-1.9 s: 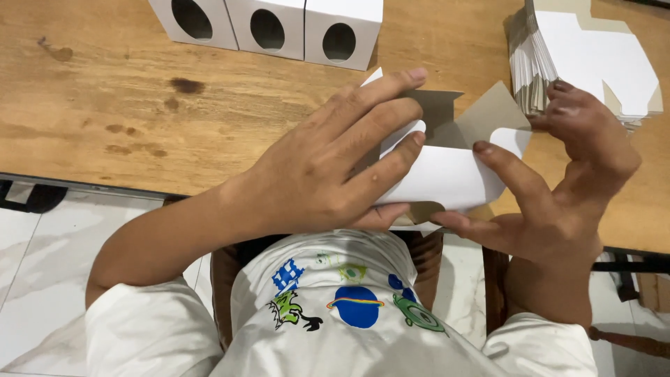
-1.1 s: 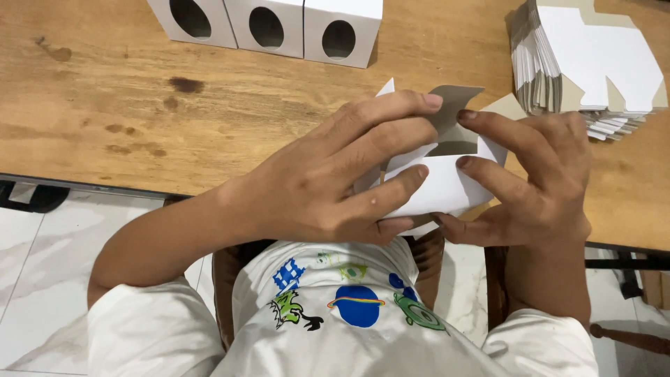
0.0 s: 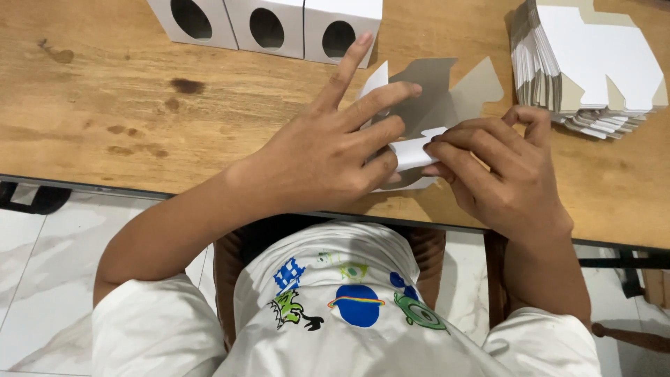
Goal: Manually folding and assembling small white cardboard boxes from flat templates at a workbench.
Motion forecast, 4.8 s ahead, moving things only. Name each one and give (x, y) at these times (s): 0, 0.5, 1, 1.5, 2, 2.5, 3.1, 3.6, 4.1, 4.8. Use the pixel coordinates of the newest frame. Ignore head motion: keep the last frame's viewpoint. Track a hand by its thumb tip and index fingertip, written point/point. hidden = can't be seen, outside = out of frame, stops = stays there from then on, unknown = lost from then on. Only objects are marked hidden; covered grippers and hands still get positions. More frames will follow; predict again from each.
white cardboard box with oval window: (423, 131) (425, 130) (434, 106) (437, 97) (443, 97) (454, 90) (447, 76) (446, 79) (431, 74) (391, 69)
left hand: (409, 144)/(370, 159) (407, 148)/(379, 175) (412, 154)/(403, 152) (398, 139)/(428, 125) (400, 149)/(426, 136) (380, 106)/(388, 118) (417, 136)/(397, 64) (395, 100)/(386, 55) (423, 149)/(397, 106) (405, 119)/(383, 115)
right hand: (421, 159)/(432, 151) (431, 156)/(423, 168) (439, 139)/(429, 145) (435, 132)/(439, 147) (434, 138)/(438, 152) (437, 179)/(459, 143) (506, 120)/(520, 80) (481, 195)/(509, 103) (432, 147)/(481, 101) (405, 136)/(420, 121)

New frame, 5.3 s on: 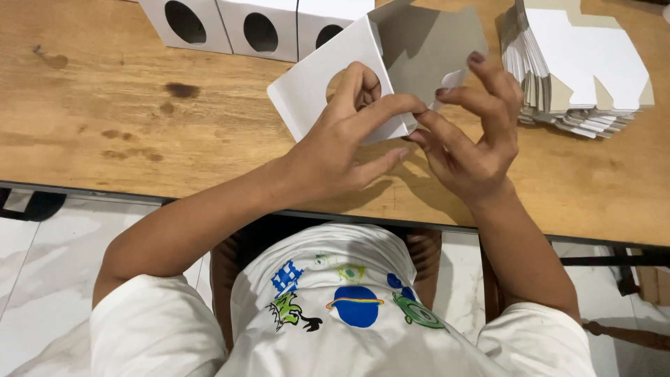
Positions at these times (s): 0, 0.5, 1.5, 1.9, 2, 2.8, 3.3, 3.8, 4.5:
white cardboard box with oval window: (379, 75) (368, 88) (368, 75) (369, 81) (374, 74) (378, 73) (374, 81) (368, 112) (388, 59)
left hand: (410, 146)/(419, 108) (394, 124)/(392, 97) (406, 131)/(400, 106) (413, 140)/(406, 116) (412, 137)/(404, 114) (407, 130)/(402, 109) (412, 145)/(409, 123) (413, 170)/(417, 154) (413, 161)/(417, 132)
right hand: (411, 133)/(419, 112) (424, 143)/(462, 110) (412, 120)/(411, 103) (433, 120)/(418, 130) (436, 114)/(421, 123) (443, 116)/(429, 120) (431, 127)/(418, 134) (412, 172)/(414, 149) (419, 158)/(433, 126)

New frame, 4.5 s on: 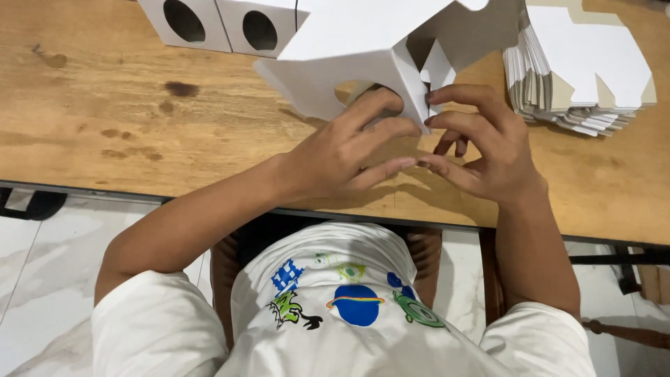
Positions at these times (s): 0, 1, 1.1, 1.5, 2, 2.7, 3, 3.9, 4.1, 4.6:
white cardboard box with oval window: (387, 58) (402, 64) (417, 96) (434, 86) (446, 66) (451, 66) (451, 70) (447, 73) (446, 84) (449, 74)
left hand: (412, 160)/(417, 131) (385, 152)/(370, 150) (390, 131)/(359, 95) (394, 151)/(371, 39) (408, 135)/(358, 48) (403, 133)/(364, 70) (396, 130)/(365, 79) (397, 130)/(385, 84) (383, 135)/(387, 92) (411, 141)/(379, 88)
right hand: (419, 158)/(432, 125) (473, 108)/(459, 113) (481, 111)/(477, 123) (494, 124)/(496, 111) (482, 143)/(492, 140) (429, 141)/(509, 110) (423, 163)/(509, 131) (444, 155)/(528, 122) (443, 164)/(507, 161) (455, 159)/(516, 107)

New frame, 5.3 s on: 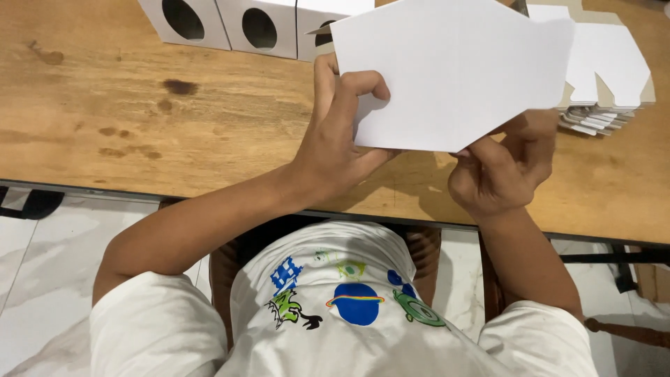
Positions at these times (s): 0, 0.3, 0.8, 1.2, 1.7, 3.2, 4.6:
white cardboard box with oval window: (448, 75) (443, 74) (445, 68) (485, 70) (440, 85) (414, 70) (412, 78)
left hand: (411, 139)/(382, 92) (415, 145)/(383, 91) (409, 137)/(374, 85) (415, 157)/(419, 114) (404, 131)/(390, 102) (406, 134)/(387, 127) (406, 142)/(383, 146)
right hand: (485, 137)/(470, 137) (470, 131)/(463, 137) (467, 117)/(491, 107) (473, 147)/(566, 59) (436, 116)/(484, 87) (440, 96)/(487, 74) (436, 108)/(451, 92)

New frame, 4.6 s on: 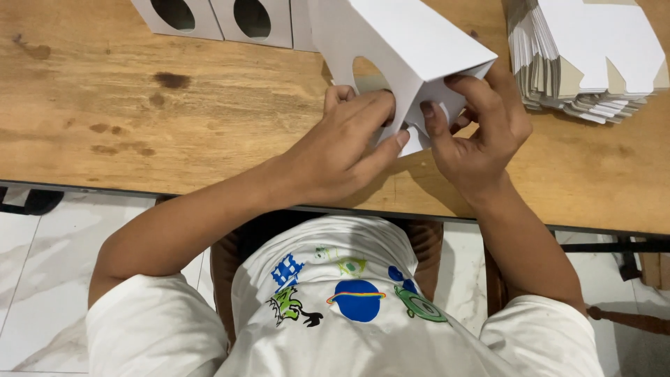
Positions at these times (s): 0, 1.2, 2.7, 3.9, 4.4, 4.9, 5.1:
white cardboard box with oval window: (410, 68) (414, 75) (430, 63) (408, 91) (397, 95) (398, 96) (400, 89)
left hand: (405, 136)/(381, 141) (375, 101)/(363, 110) (399, 115)/(393, 104) (398, 128)/(390, 95) (388, 110)/(372, 115) (390, 115)/(378, 117) (384, 102)/(371, 99)
right hand: (436, 100)/(452, 82) (416, 116)/(421, 78) (444, 101)/(496, 71) (401, 132)/(402, 93) (410, 114)/(406, 113) (422, 110)/(428, 104) (431, 110)/(434, 65)

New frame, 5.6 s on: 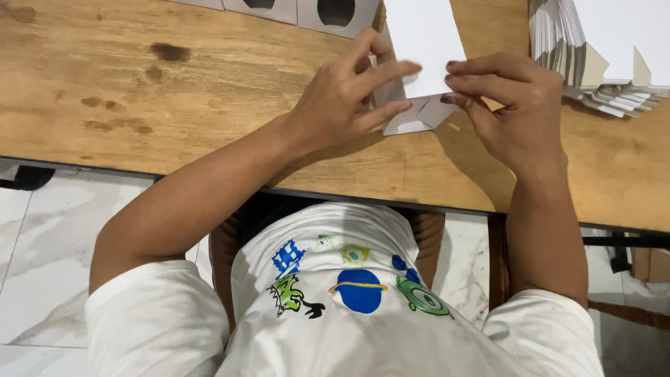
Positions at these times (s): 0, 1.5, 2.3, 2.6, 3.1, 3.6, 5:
white cardboard box with oval window: (421, 65) (433, 76) (421, 85) (422, 86) (427, 81) (439, 72) (432, 76)
left hand: (411, 104)/(409, 78) (382, 58)/(386, 6) (397, 138)/(388, 109) (408, 114)/(392, 123) (405, 96)/(396, 107) (421, 133)/(416, 105) (419, 128)/(411, 113)
right hand: (447, 84)/(449, 82) (454, 154)/(476, 54) (427, 146)/(426, 93) (441, 97)/(439, 85) (419, 115)/(432, 84) (441, 91)/(460, 56) (434, 116)/(429, 100)

